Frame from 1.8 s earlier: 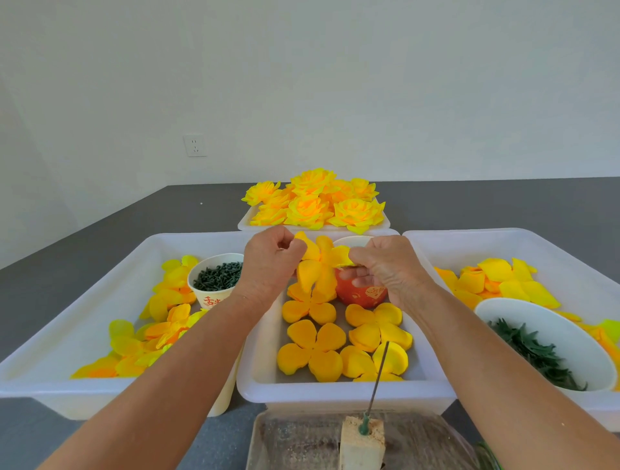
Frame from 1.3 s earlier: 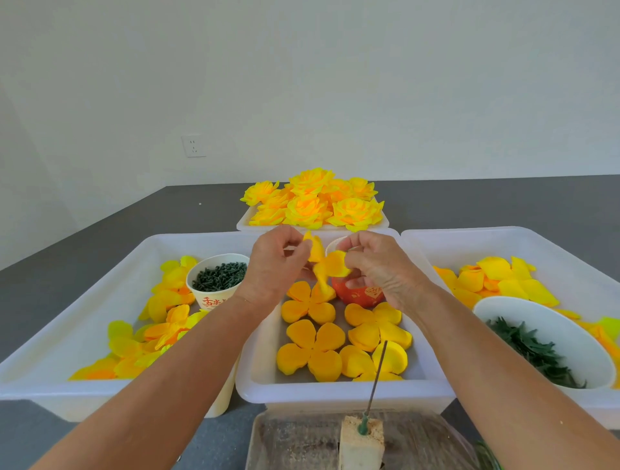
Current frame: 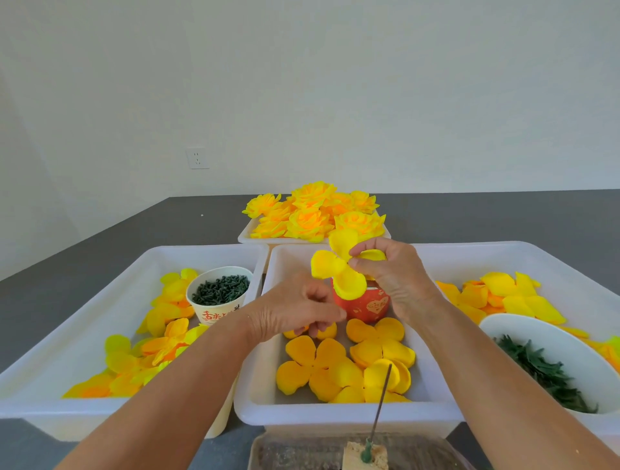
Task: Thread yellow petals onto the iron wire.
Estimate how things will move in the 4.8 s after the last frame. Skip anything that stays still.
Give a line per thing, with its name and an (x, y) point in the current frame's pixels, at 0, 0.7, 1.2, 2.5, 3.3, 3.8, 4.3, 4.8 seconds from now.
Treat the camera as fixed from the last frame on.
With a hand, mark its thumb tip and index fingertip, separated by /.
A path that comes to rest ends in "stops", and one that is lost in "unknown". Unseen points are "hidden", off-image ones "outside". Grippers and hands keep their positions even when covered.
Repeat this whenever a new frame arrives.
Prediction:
stack of yellow fabric petals: (346, 262) (324, 273) (321, 269) (335, 285) (325, 262) (335, 277) (349, 289) (350, 281)
left hand: (338, 309)/(327, 320) (318, 259)/(317, 271) (316, 258)/(315, 255) (322, 258)/(326, 266) (301, 245)/(301, 254) (318, 256)/(318, 260) (351, 295)/(336, 274) (337, 273)/(335, 272)
right hand: (346, 260)/(349, 253) (338, 270)/(341, 267) (334, 271)/(335, 268) (338, 248)/(335, 243) (343, 255)/(345, 253) (332, 261)/(339, 258) (330, 255)/(345, 265) (344, 234)/(351, 268)

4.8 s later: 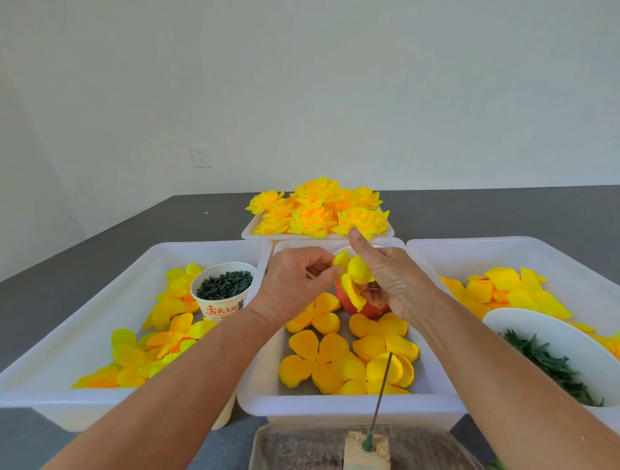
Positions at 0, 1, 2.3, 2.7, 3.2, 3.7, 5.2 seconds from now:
stack of yellow fabric petals: (353, 275) (341, 271) (335, 278) stops
left hand: (339, 267)/(338, 267) (327, 271)/(323, 271) (326, 272)/(324, 272) (323, 271)/(323, 271) (316, 272)/(331, 268) (334, 276)/(327, 271) (327, 269)/(331, 278)
right hand: (347, 228)/(354, 262) (338, 251)/(366, 266) (334, 278)/(341, 248) (332, 280)/(339, 250) (333, 277)/(339, 250) (335, 276)/(339, 249) (330, 270)/(336, 237)

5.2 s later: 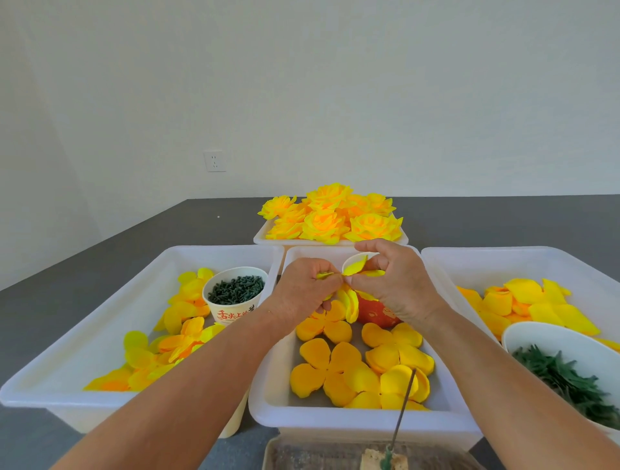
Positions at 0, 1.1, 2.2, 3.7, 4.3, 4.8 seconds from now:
stack of yellow fabric petals: (348, 284) (350, 291) (353, 290) (375, 311) (382, 313) (376, 320)
yellow four-lobed petal layer: hidden hidden hidden (333, 263) (336, 272) (338, 282)
left hand: (340, 276)/(344, 285) (341, 279)/(338, 283) (343, 284)/(345, 280) (320, 246)/(319, 257) (326, 263)/(324, 260) (330, 268)/(331, 262)
right hand: (344, 278)/(350, 244) (351, 285)/(350, 251) (349, 284)/(345, 247) (342, 276)/(347, 284) (341, 278)/(373, 290) (340, 290)/(355, 300)

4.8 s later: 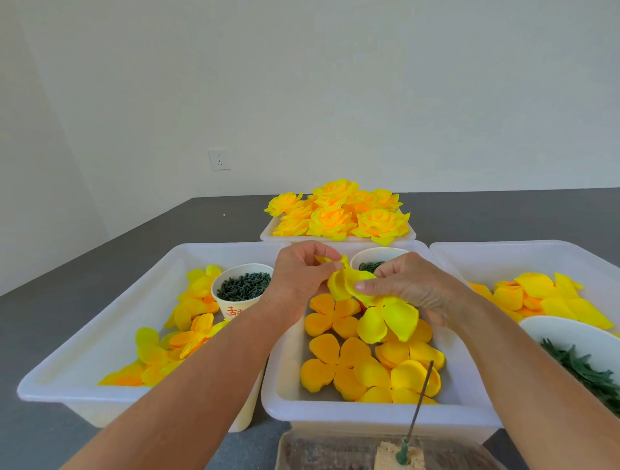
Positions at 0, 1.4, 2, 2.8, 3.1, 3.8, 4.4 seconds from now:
stack of yellow fabric petals: (386, 315) (358, 280) (365, 273) (371, 282) (366, 278) (373, 270) (365, 275)
yellow four-lobed petal layer: (347, 277) (362, 342) stops
left hand: (339, 264)/(340, 257) (352, 271)/(350, 264) (352, 264)/(345, 251) (357, 266)/(354, 275) (355, 273)/(352, 277) (342, 277)/(360, 250) (349, 270)/(344, 273)
right hand: (349, 286)/(364, 295) (361, 278)/(363, 239) (365, 252)/(363, 251) (344, 280)/(378, 279) (342, 286)/(374, 283) (364, 252)/(372, 233) (361, 271)/(361, 236)

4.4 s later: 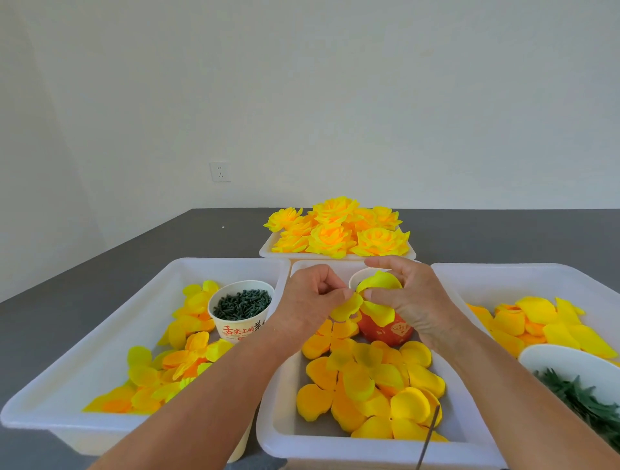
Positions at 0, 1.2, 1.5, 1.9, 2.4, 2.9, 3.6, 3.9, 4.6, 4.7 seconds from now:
stack of yellow fabric petals: (365, 298) (361, 299) (361, 297) (359, 297) (360, 303) (361, 288) (353, 284) (352, 284) (364, 283) (365, 284)
left hand: (350, 292)/(344, 295) (358, 298)/(351, 293) (354, 294)/(351, 294) (345, 297)/(350, 299) (350, 297)/(354, 301) (348, 297)/(349, 299) (351, 278)/(339, 296) (346, 284)/(347, 286) (337, 246)/(350, 294) (343, 251)/(350, 286)
right hand: (361, 292)/(362, 257) (357, 294)/(351, 258) (359, 293)/(354, 255) (363, 294)/(353, 256) (357, 298)/(348, 260) (367, 279)/(372, 249) (360, 267)/(365, 262) (363, 265)/(352, 249) (362, 271)/(365, 268) (362, 273)/(362, 271)

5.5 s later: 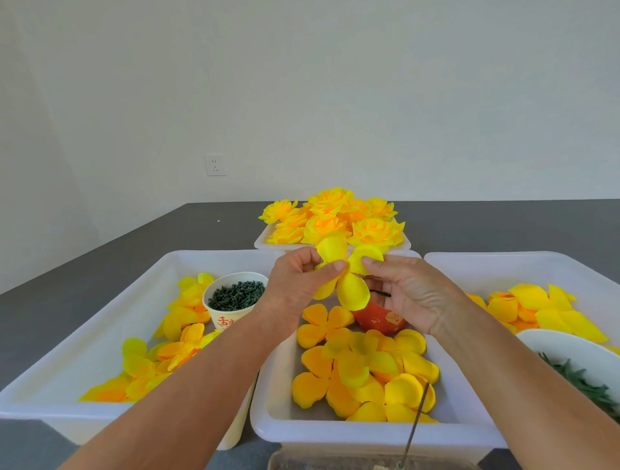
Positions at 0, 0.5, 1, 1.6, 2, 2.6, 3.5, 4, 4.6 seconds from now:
stack of yellow fabric petals: (347, 269) (356, 289) (359, 283) (358, 282) (347, 273) (348, 268) (357, 282) (352, 282) (354, 290)
left hand: (341, 262)/(330, 268) (352, 273)/(342, 272) (362, 285)/(353, 286) (357, 266)/(355, 265) (349, 272)/(341, 268) (345, 257)/(331, 247) (344, 278)/(352, 267) (330, 275)/(337, 270) (337, 277)/(352, 277)
right hand: (358, 260)/(351, 258) (349, 269)/(351, 276) (352, 257)/(345, 272) (357, 256)/(346, 262) (350, 269)/(341, 270) (358, 268)/(364, 265) (350, 275)/(347, 274) (357, 276)/(359, 263) (357, 280)/(355, 271)

